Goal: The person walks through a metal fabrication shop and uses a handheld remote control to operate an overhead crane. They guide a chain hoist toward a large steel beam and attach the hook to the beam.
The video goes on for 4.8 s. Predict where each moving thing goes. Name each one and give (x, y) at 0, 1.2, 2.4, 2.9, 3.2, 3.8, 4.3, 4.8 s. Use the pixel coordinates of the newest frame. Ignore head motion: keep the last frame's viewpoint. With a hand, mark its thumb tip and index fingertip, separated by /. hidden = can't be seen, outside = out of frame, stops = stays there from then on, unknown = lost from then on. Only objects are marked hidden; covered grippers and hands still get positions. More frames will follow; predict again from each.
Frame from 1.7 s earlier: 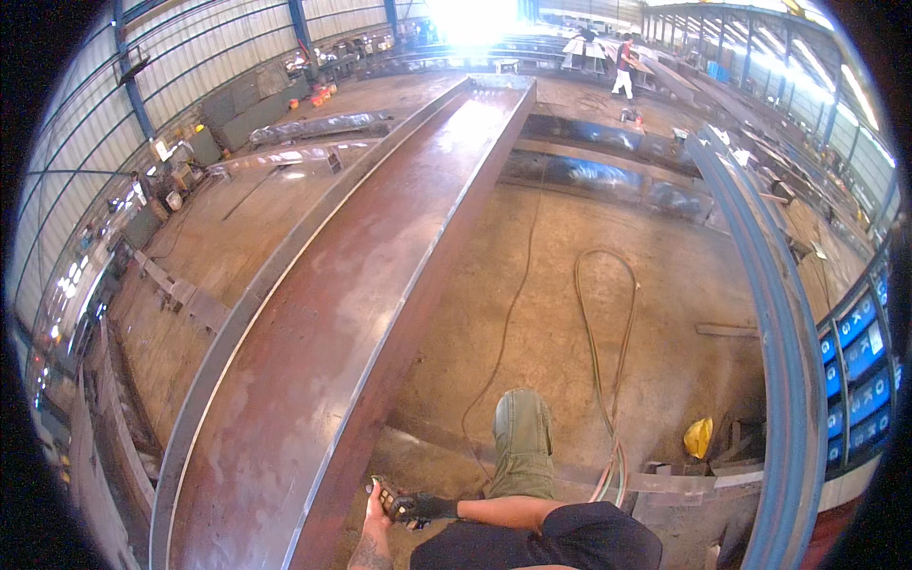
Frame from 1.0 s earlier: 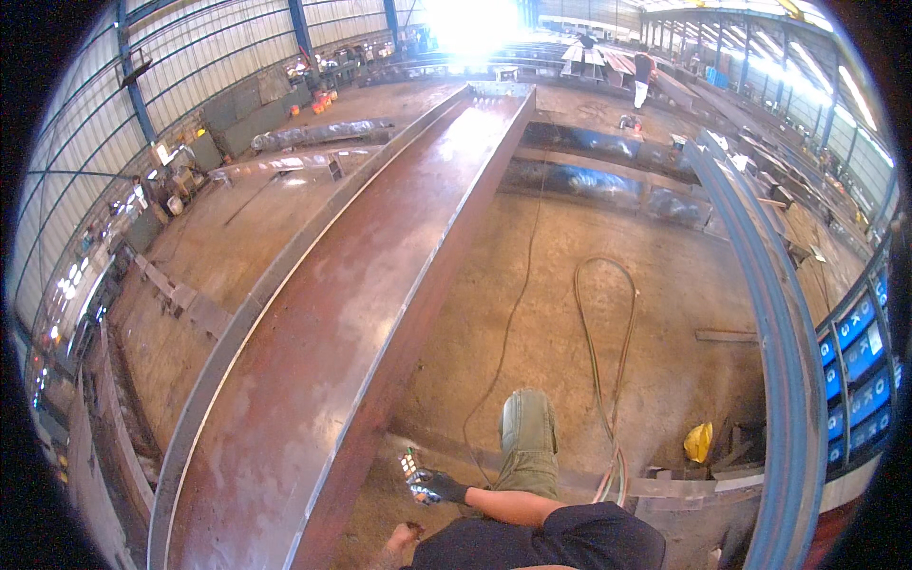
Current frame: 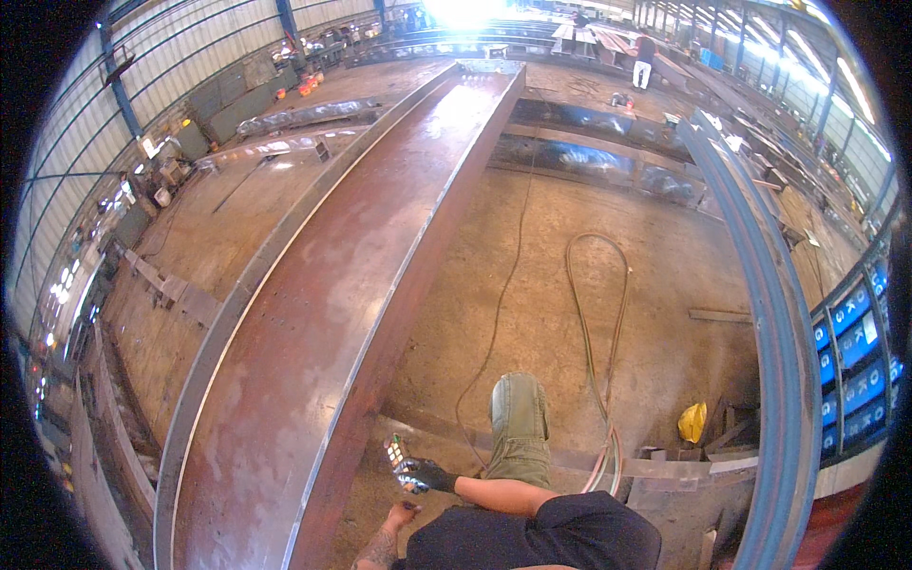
crane remote control with buttons: (402, 463) (404, 467) (412, 464) (411, 458) (407, 467) (412, 461) (414, 455) (421, 445)
left hand: (423, 507)/(416, 508) (423, 511)/(419, 511) (446, 535)/(443, 537) (439, 525)/(436, 528) (436, 530)/(432, 530) (440, 538)/(439, 539) (440, 531)/(437, 534) (433, 519)/(431, 518)
right hand: (402, 483)/(395, 475) (406, 469)/(400, 471) (410, 467)/(408, 465) (408, 465)/(404, 460) (408, 468)/(404, 463) (412, 466)/(408, 460) (409, 461)/(407, 455) (420, 451)/(416, 444)

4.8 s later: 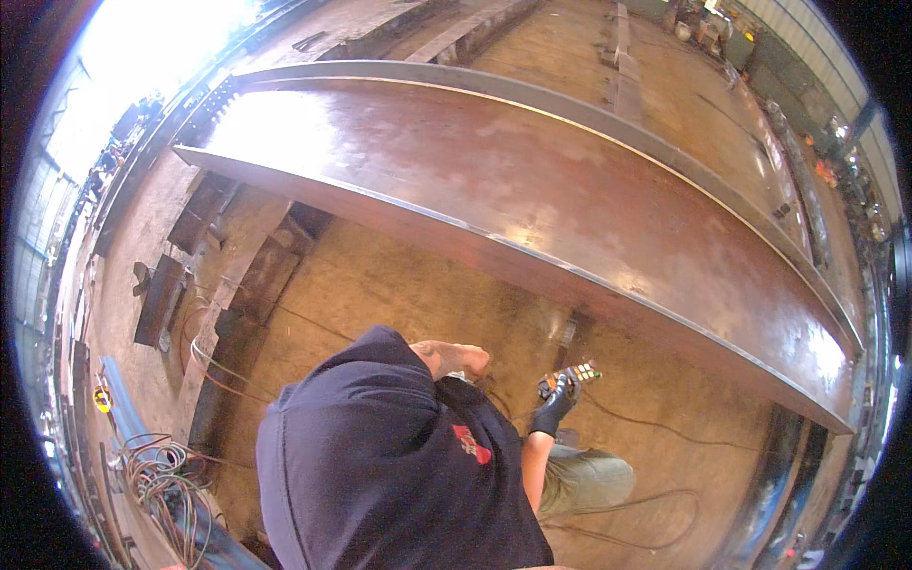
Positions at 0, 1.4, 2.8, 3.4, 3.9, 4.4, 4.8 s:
crane remote control with buttons: (569, 378) (564, 365) (557, 362) stops
left hand: (477, 376)/(475, 372) (454, 372)/(456, 362) stops
right hand: (563, 377)/(570, 372) (557, 359)/(564, 355) (546, 357)/(551, 352) stops

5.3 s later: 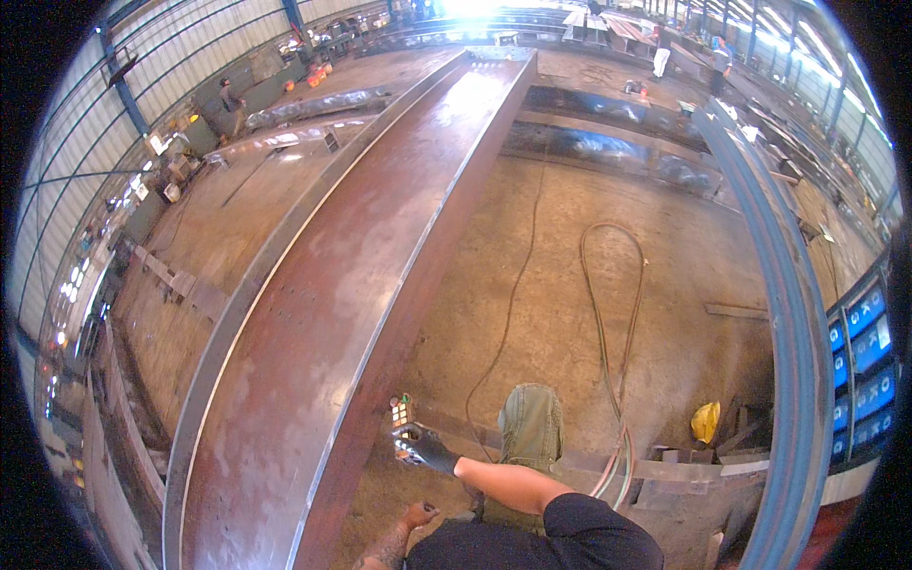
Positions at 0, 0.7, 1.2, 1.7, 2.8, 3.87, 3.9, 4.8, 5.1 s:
crane remote control with buttons: (403, 427) (402, 427) (402, 428) (401, 428) (397, 428) (382, 471) (383, 472) stops
left hand: (441, 512)/(434, 511) (438, 513)/(429, 512) (427, 516)/(417, 515) (420, 525)/(416, 526) (428, 516)/(422, 517) (367, 453)/(379, 456) (367, 455)/(379, 458) (375, 462)/(388, 464) (376, 462)/(389, 464)
right hand: (396, 442)/(394, 434) (393, 443)/(393, 435) (394, 441)/(393, 437) (393, 441)/(391, 437) (390, 441)/(386, 435) (389, 490)/(379, 481) (390, 492)/(380, 484) (405, 503)/(388, 493) (408, 502)/(390, 491)

